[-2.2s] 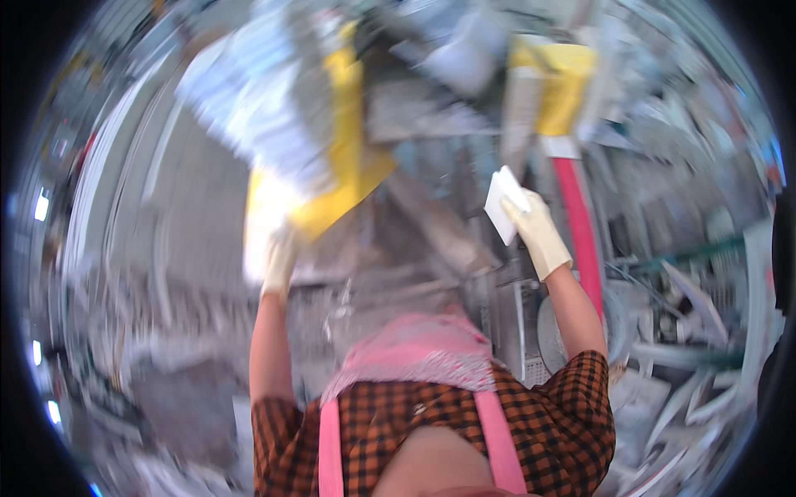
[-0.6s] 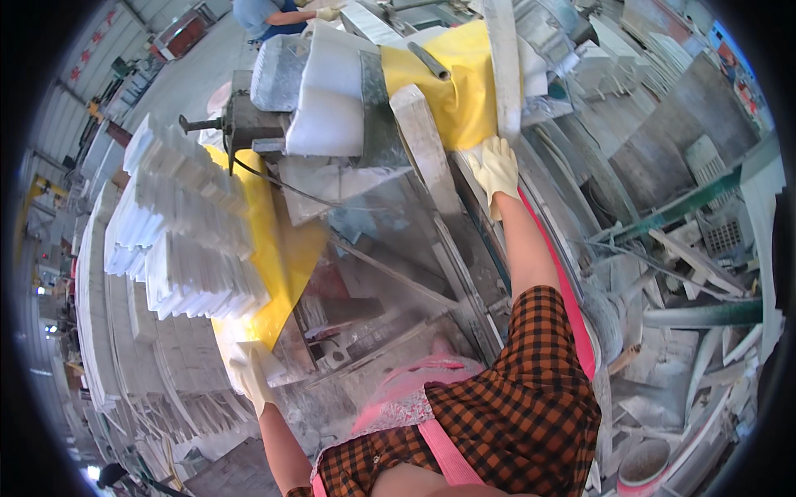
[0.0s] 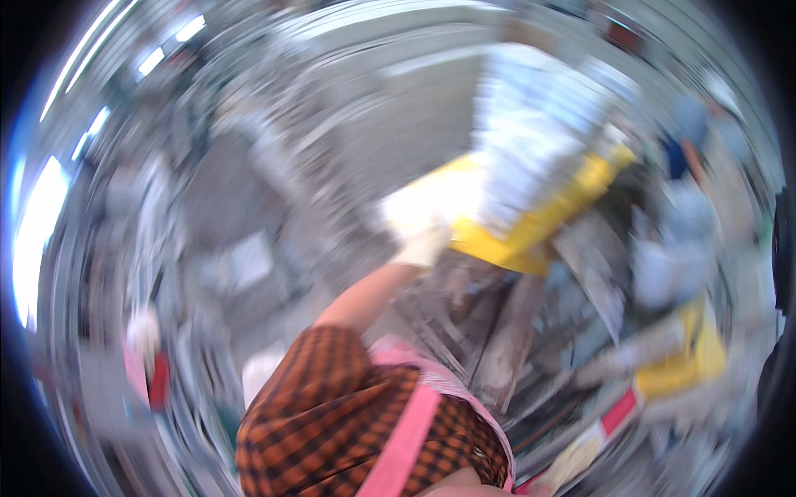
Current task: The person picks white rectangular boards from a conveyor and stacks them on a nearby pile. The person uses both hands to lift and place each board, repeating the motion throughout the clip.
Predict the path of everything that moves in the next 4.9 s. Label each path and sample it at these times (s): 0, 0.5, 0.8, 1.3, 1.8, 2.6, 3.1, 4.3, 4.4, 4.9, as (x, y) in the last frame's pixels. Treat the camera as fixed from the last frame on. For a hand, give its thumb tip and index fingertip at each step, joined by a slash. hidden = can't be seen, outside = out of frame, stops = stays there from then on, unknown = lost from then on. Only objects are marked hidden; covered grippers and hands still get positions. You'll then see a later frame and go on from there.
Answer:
white marble tile: (432, 224) (447, 217) (446, 217) (445, 226) hidden hidden hidden hidden hidden hidden
white marble tile: hidden hidden hidden (471, 239) (453, 224) (432, 221) (424, 221) (425, 226) (423, 226) (435, 219)
white marble tile: hidden hidden hidden hidden hidden (633, 400) (626, 400) (591, 442) (592, 443) (586, 377)
left hand: (441, 244)/(444, 231) (460, 233)/(453, 224) (461, 231)/(456, 223) (460, 226)/(446, 220) (457, 236)/(445, 221) (436, 216)/(429, 198) (430, 219)/(420, 197) (427, 219)/(424, 195) (427, 220)/(423, 194) (450, 228)/(423, 203)
right hand: (568, 422)/(577, 422) (566, 441)/(588, 433) (588, 424)/(614, 408) (458, 246)/(467, 245) (445, 259)/(460, 247) (602, 403)/(613, 407) (600, 392)/(620, 394) (575, 426)/(594, 412) (577, 427)/(597, 414) (599, 378)/(601, 376)

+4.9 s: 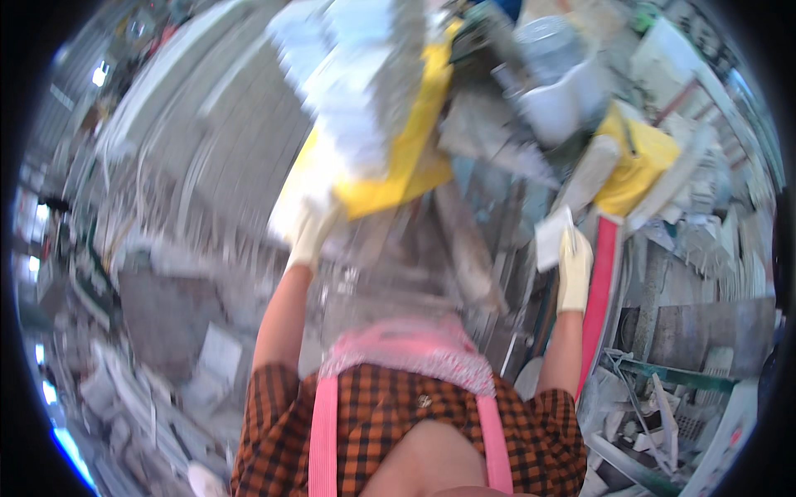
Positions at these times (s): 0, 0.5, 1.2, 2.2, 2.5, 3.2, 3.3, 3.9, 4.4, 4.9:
white marble tile: (322, 205) (331, 195) hidden (205, 141) hidden hidden hidden hidden hidden hidden
white marble tile: (552, 239) (354, 198) (341, 209) (197, 137) (201, 126) (205, 127) stops
left hand: (340, 204)/(303, 200) (342, 193)/(324, 210) (347, 207)/(335, 207) (199, 153)/(197, 140) (195, 131)/(200, 124) (198, 130)/(207, 122) (198, 131)/(208, 122) (201, 131)/(213, 121) (201, 130)/(213, 121) (207, 127)/(209, 112)
right hand: (566, 231)/(567, 227) (349, 197)/(357, 190) (366, 214)/(362, 207) (293, 182)/(299, 181) stops

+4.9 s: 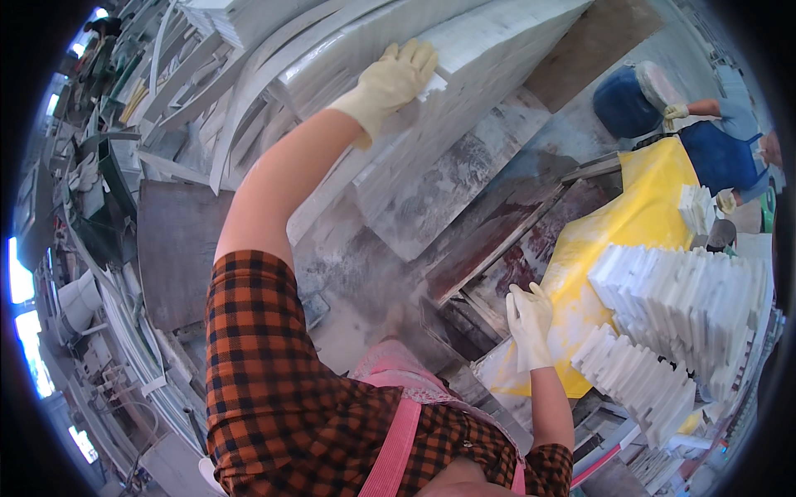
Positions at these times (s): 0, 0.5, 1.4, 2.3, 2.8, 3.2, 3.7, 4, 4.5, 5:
left hand: (410, 75)/(432, 54) (400, 81)/(433, 44) (388, 152)/(386, 127) stops
right hand: (511, 294)/(513, 288) (511, 293)/(513, 287) (479, 86)/(465, 90) (398, 89)/(421, 47) (403, 67)/(420, 40) (518, 109)/(514, 107) (479, 71)/(466, 66) (453, 92)/(483, 80) (421, 74)/(470, 84) (424, 90)/(452, 56)

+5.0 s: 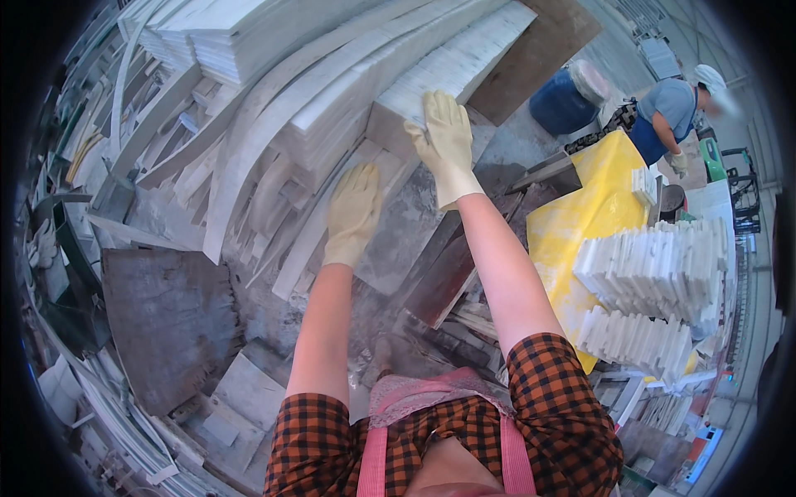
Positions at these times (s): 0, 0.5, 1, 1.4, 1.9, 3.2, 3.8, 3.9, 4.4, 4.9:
left hand: (376, 192)/(374, 169) (378, 194)/(375, 170) (376, 193)/(375, 169) (372, 187)/(371, 163) (401, 217)/(407, 189) (530, 326)/(528, 313) stops
right hand: (407, 127)/(433, 91) (492, 101)/(477, 99) (451, 88)/(466, 80) (534, 295)/(533, 271) (586, 426)/(587, 416) (583, 422)/(580, 424) stops

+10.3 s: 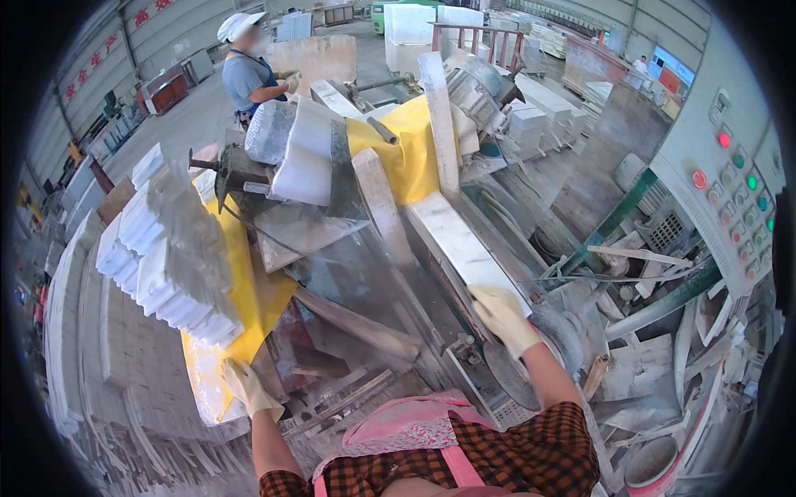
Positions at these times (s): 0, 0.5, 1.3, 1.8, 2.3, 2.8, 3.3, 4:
white marble tile: (510, 304) (525, 321) (493, 293) (316, 353) (194, 404) (213, 395) (224, 388) (226, 390)
left hand: (239, 362)/(228, 359) (238, 361)/(227, 358) (242, 362)/(229, 359) (247, 357)/(233, 353) (225, 386)/(230, 384) (228, 384)/(219, 381) (222, 390)/(205, 378) (221, 385)/(212, 385)
right hand: (474, 308)/(474, 293) (495, 327)/(498, 295) (482, 291)/(476, 268) (397, 290)/(400, 287) (229, 396)/(233, 379) (315, 364)/(309, 347) (458, 279)/(467, 255) (458, 284)/(466, 262)

